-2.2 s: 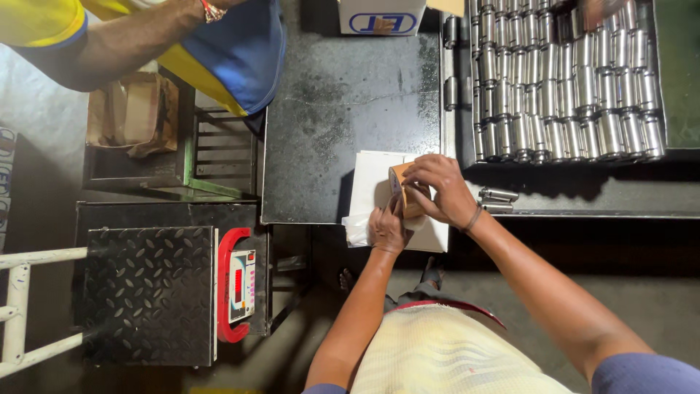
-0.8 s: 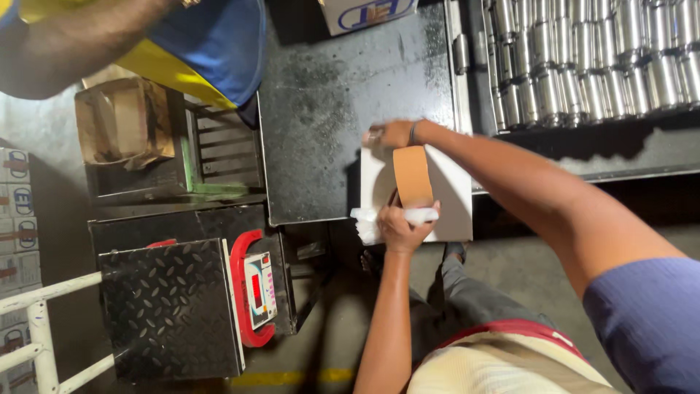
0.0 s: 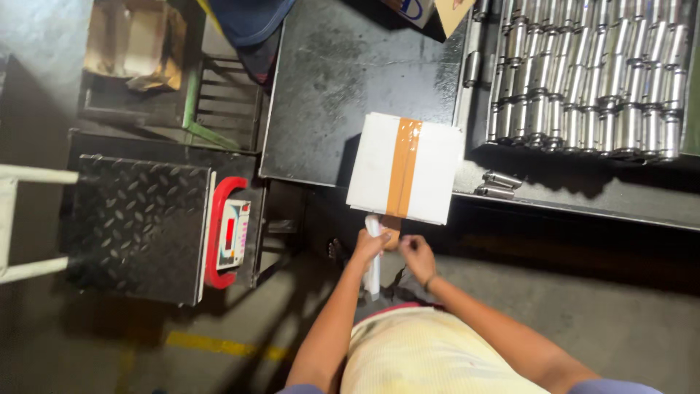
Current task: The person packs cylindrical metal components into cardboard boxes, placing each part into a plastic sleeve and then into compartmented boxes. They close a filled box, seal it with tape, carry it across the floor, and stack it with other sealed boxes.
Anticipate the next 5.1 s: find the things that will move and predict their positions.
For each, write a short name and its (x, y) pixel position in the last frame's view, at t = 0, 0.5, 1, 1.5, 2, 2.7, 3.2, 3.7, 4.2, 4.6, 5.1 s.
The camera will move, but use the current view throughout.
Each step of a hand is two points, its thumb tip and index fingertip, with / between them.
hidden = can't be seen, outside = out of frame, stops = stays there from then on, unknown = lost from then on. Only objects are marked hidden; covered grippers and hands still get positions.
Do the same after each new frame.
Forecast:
white taped cardboard box: (405, 169) (405, 169) (405, 169) (422, 175) (247, 198) (183, 193) (193, 187) (346, 355) outside outside outside
brown tape roll: (388, 233) (387, 240) (305, 156) (297, 152) stops
bundle of plastic sleeves: (373, 254) (312, 271) (332, 245) (375, 235) (256, 272) (168, 292) (201, 256) (391, 361) outside outside outside
left hand: (395, 228)/(391, 232) (331, 251)/(332, 257) (340, 220)/(342, 215) (382, 222)/(389, 218) (257, 261)/(248, 257) (152, 278)/(161, 274) (197, 250)/(198, 246) (384, 363)/(381, 347) outside outside outside
right hand: (389, 231)/(389, 233) (374, 228)/(383, 234) (315, 184)/(311, 176) (464, 116)/(448, 124) (230, 111)/(230, 116) (169, 114)/(180, 122) (141, 135)/(145, 152) (278, 376)/(290, 379) outside outside outside

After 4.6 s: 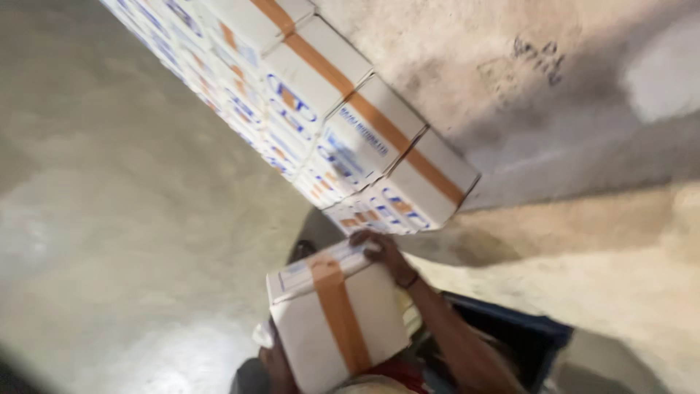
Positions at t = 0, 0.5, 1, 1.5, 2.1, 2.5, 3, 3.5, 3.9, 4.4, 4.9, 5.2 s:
white taped cardboard box: (337, 317) (446, 175) (400, 143) hidden hidden hidden hidden hidden hidden hidden hidden hidden
bundle of plastic sleeves: (264, 336) (426, 224) outside outside outside outside outside outside outside outside outside outside
left hand: (285, 321)/(292, 316) (440, 207)/(438, 215) outside outside outside outside outside outside outside outside outside outside
right hand: (367, 250)/(360, 242) (461, 154)/(469, 140) (368, 162)/(370, 141) (200, 366)/(201, 358) outside outside outside outside outside outside outside outside

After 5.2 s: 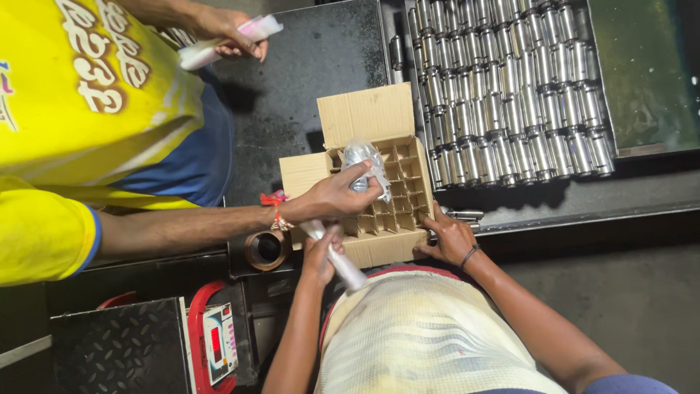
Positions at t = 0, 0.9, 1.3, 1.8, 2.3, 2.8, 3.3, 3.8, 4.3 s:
bundle of plastic sleeves: (334, 255) (377, 227) (377, 210) (382, 204) (349, 241) (360, 236) (391, 206) (381, 205) (398, 224)
clear plastic sleeve: hidden (432, 239) (397, 203) (393, 192) (407, 202) (396, 199) hidden hidden hidden
steel cylinder: hidden hidden hidden (439, 218) (432, 214) (396, 199) hidden hidden hidden
clear plastic sleeve: hidden hidden hidden hidden hidden hidden (415, 211) (399, 199) (420, 212)
steel cylinder: hidden hidden hidden hidden hidden hidden (471, 160) (464, 157) (426, 208)
left hand: (341, 226)/(340, 224) (400, 216)/(395, 213) (393, 209)/(389, 209) (400, 203)/(396, 202) (356, 208)/(358, 214) (365, 215)/(367, 208) (404, 207)/(399, 206) (397, 204)/(392, 202) (419, 218)/(422, 215)
right hand: (419, 246)/(420, 215) (431, 209)/(433, 213) (452, 211)/(472, 188) (463, 215)/(459, 222) (424, 223)/(430, 198) (403, 219)/(400, 207) (416, 224)/(424, 204) (460, 170)/(483, 175) (433, 205)/(425, 200)

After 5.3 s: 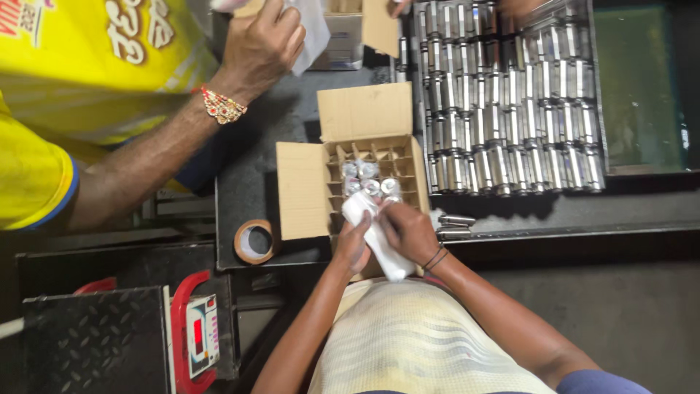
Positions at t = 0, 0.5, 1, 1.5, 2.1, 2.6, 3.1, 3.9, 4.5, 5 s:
bundle of plastic sleeves: (377, 234) (382, 225) (379, 204) (398, 209) (371, 243) (338, 259) (346, 248) (375, 210) (402, 223) (359, 245)
clear plastic sleeve: hidden (427, 214) (406, 210) (425, 208) (413, 242) (367, 205) (371, 202) stops
steel cylinder: hidden hidden hidden (494, 160) (420, 235) (374, 206) stops
clear plastic sleeve: hidden hidden hidden hidden hidden hidden hidden (394, 204) (406, 182) (405, 250)
steel cylinder: hidden hidden hidden hidden hidden hidden hidden hidden (441, 214) (405, 244)
left hand: (363, 209)/(373, 199) (402, 195)/(400, 196) (393, 208)/(385, 209) (414, 208)/(404, 212) (385, 215)/(388, 216) (342, 230)/(339, 231) (350, 222)/(357, 220) (392, 214)/(383, 210) (410, 223)/(413, 212) (364, 211)/(371, 212)
right hand: (386, 206)/(392, 199) (430, 200)/(429, 202) (476, 191)/(503, 181) (481, 177)/(495, 188) (415, 225)/(406, 214) (374, 219)/(376, 203) (361, 212)/(364, 202) (491, 195)/(514, 181) (467, 211)/(451, 225) (414, 222)/(400, 221)

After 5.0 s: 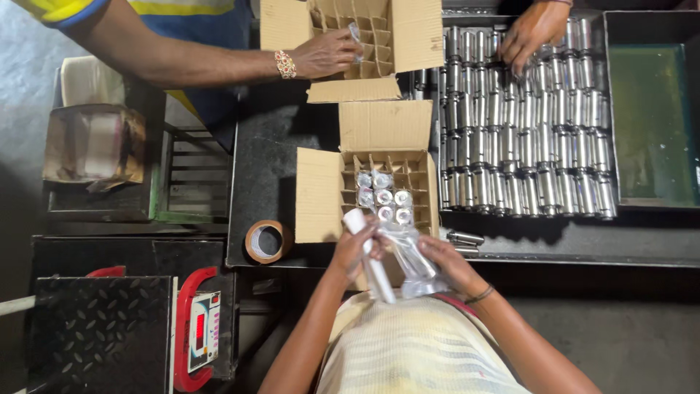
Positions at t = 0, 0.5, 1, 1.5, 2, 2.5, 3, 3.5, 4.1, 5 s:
bundle of plastic sleeves: (367, 254) (361, 261) (368, 237) (372, 215) (422, 241) (346, 260) (367, 246) (363, 220) (388, 244) (337, 266)
clear plastic sleeve: (413, 263) (402, 177) stops
steel cylinder: (413, 256) (402, 177) stops
clear plastic sleeve: hidden hidden (414, 231) (399, 216) (403, 210) (372, 240) hidden hidden hidden hidden
steel cylinder: hidden hidden hidden (494, 186) (437, 240) (374, 241) hidden hidden hidden hidden
clear plastic sleeve: hidden hidden hidden hidden hidden hidden (400, 223) (388, 224) (405, 233) (368, 224)
steel cylinder: hidden hidden hidden hidden hidden hidden hidden (514, 192) (411, 230) (374, 220)
left hand: (376, 221)/(382, 223) (366, 243)/(371, 236) (386, 216)/(385, 218) (386, 218)/(379, 221) (421, 239)/(428, 228) (356, 238)/(347, 221) (378, 221)/(381, 222) (377, 225)/(374, 223) (409, 229)/(407, 239) (338, 231)/(336, 241)
right hand: (424, 236)/(409, 235) (399, 179)/(414, 163) (412, 221)/(417, 221) (472, 197)/(491, 195) (439, 241)/(434, 220) (382, 256)/(380, 220) (403, 221)/(402, 225) (474, 212)/(496, 210) (420, 233)/(413, 219) (371, 230)/(367, 215)

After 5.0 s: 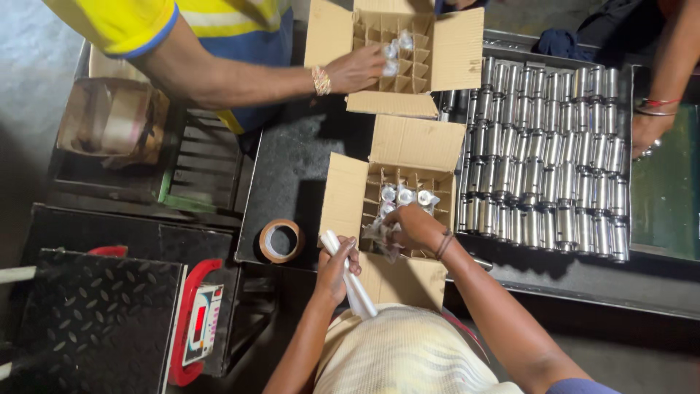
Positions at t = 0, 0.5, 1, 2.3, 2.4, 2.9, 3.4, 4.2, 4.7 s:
bundle of plastic sleeves: (348, 274) (345, 276) (358, 260) (405, 237) (409, 239) (394, 244) (320, 280) (316, 289) (333, 280)
clear plastic sleeve: hidden hidden hidden (428, 237) (431, 237) (379, 228) (349, 251) (343, 251) hidden
steel cylinder: hidden hidden hidden (503, 228) (472, 239) (408, 250) (361, 249) (344, 249) hidden
left hand: (353, 239)/(350, 248) (349, 244)/(348, 247) (356, 235)/(361, 231) (420, 241)/(413, 240) (425, 241)/(419, 237) (403, 247)/(401, 241) (315, 244)/(319, 253) (322, 256)/(318, 263) (336, 257)/(341, 253)
right hand: (384, 242)/(382, 226) (383, 240)/(384, 233) (394, 242)/(403, 207) (490, 240)/(500, 253) (487, 245)/(476, 260) (414, 261)/(417, 236) (367, 256)/(360, 238) (344, 240)/(352, 232) (338, 235)/(338, 224)

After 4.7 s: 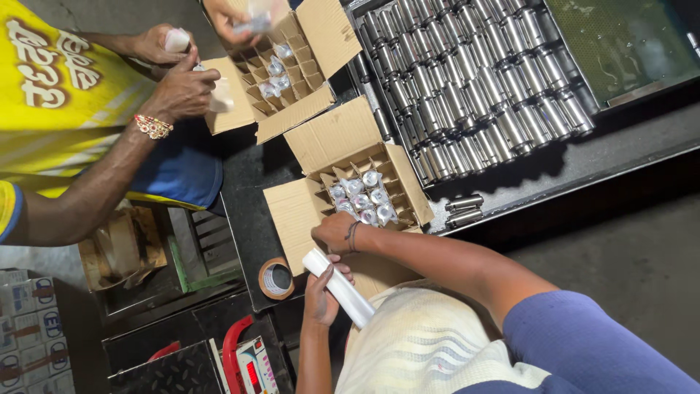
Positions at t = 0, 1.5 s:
bundle of plastic sleeves: (338, 288) (354, 254)
left hand: (329, 267)/(334, 260) (369, 232)/(364, 235)
right hand: (331, 245)/(326, 235) (390, 238)/(391, 220)

